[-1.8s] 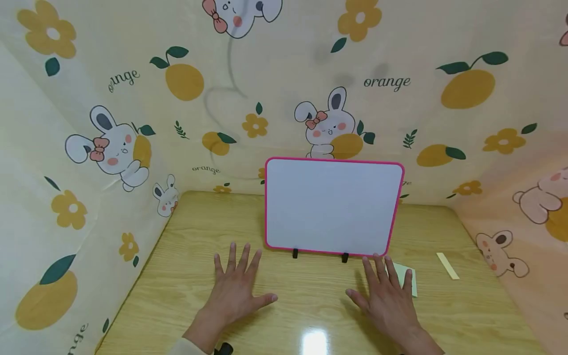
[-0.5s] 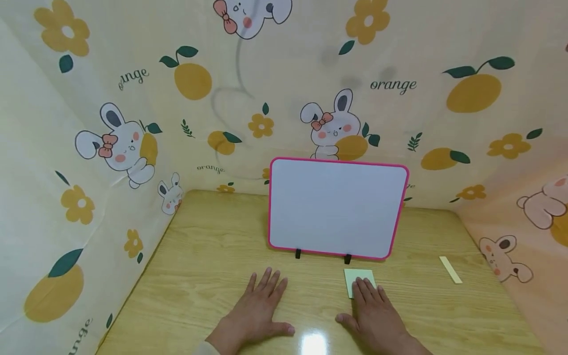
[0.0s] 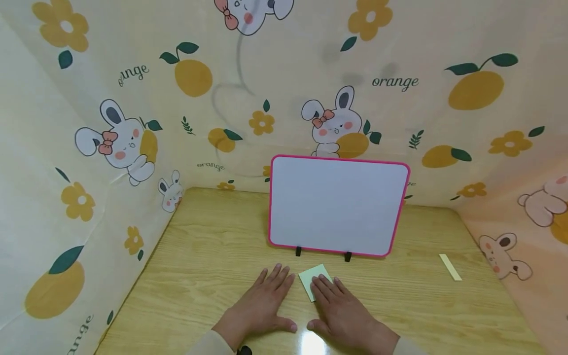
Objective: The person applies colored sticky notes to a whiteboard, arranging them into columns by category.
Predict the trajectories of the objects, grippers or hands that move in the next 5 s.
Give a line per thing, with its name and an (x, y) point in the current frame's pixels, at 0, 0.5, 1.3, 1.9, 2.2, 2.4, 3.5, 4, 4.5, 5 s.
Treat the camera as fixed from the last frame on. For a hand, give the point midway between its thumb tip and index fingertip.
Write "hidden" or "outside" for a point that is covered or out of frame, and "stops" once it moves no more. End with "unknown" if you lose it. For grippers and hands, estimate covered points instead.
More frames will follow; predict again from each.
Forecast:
green sticky note pad: (315, 281) (308, 284) hidden hidden (305, 286) (307, 286) hidden hidden (302, 296) (303, 294)
right hand: (316, 302) (308, 304) (316, 295) (312, 299) (312, 298) (313, 300) (318, 296) (317, 290) stops

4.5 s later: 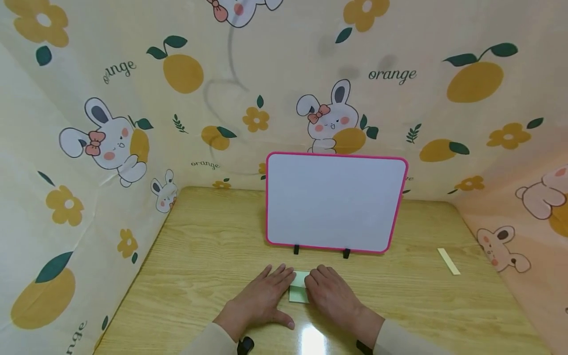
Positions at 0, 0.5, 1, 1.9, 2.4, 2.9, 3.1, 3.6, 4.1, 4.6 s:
green sticky note: (300, 280) (300, 280) (299, 278) (299, 271) (300, 267) (301, 264) (302, 263) (309, 248) (311, 211) (303, 192)
left hand: (301, 298) (297, 299) (298, 315) (301, 318) stops
right hand: (317, 287) (317, 285) (315, 282) (314, 265) (316, 262) (318, 258) (319, 256) (325, 251) (328, 219) (316, 199)

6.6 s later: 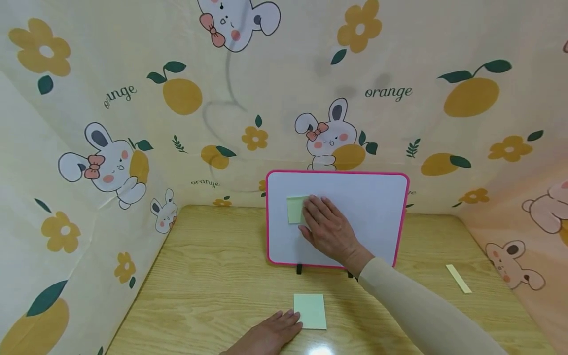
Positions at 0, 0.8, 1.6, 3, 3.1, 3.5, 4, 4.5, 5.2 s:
left hand: (306, 342) (307, 337) (310, 228) (303, 222) (306, 221) (302, 220) (301, 221) (314, 218) (294, 222)
right hand: (306, 217) (312, 218) (312, 220) (319, 218) (320, 218) (321, 219) (312, 216) (318, 219) (312, 218)

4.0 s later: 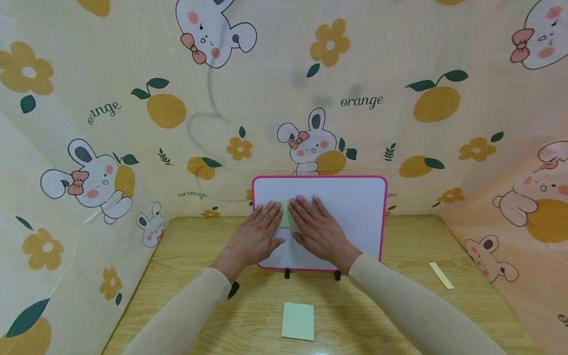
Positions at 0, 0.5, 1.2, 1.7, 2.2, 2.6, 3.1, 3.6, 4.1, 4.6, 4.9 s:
left hand: (287, 226) (299, 223) (281, 227) (290, 225) (288, 230) (286, 238) (284, 249) (286, 282) (294, 321) (295, 327) (295, 328)

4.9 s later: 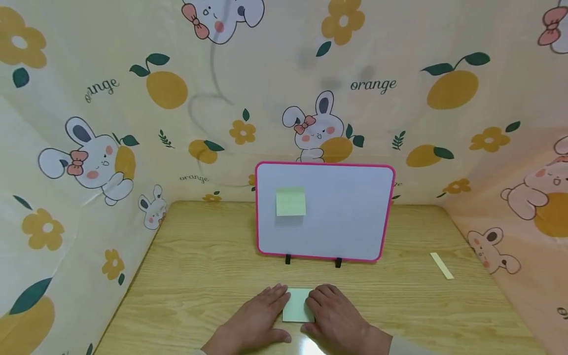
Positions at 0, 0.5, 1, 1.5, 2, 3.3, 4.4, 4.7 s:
green sticky note: hidden hidden (298, 303) (298, 301) (297, 299) (295, 299) (298, 295) (300, 291)
right hand: (310, 316) (311, 315) (312, 315) (315, 311) (317, 305) (316, 307) (318, 293) (318, 285)

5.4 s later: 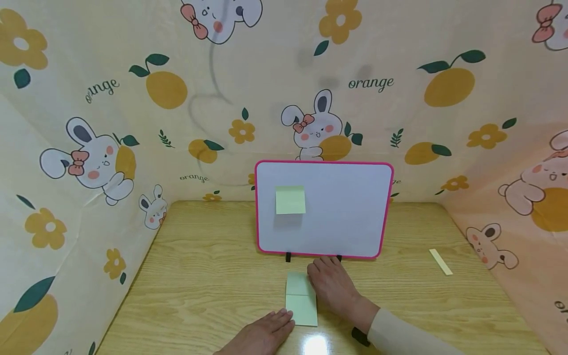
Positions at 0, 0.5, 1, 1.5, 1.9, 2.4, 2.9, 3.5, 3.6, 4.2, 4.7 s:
green sticky note: (299, 284) (300, 281) (310, 254) (303, 235) (292, 229) (288, 226) (288, 227) (287, 228) (288, 228) (288, 229) (292, 228)
left hand: (299, 341) (299, 341) (298, 339) (298, 339) (298, 339) (298, 338) (297, 338) (297, 338) (297, 338) (297, 306) (297, 247)
right hand: (318, 275) (318, 272) (326, 261) (320, 247) (308, 240) (307, 236) (300, 234) (298, 241) (298, 242) (302, 234) (303, 239)

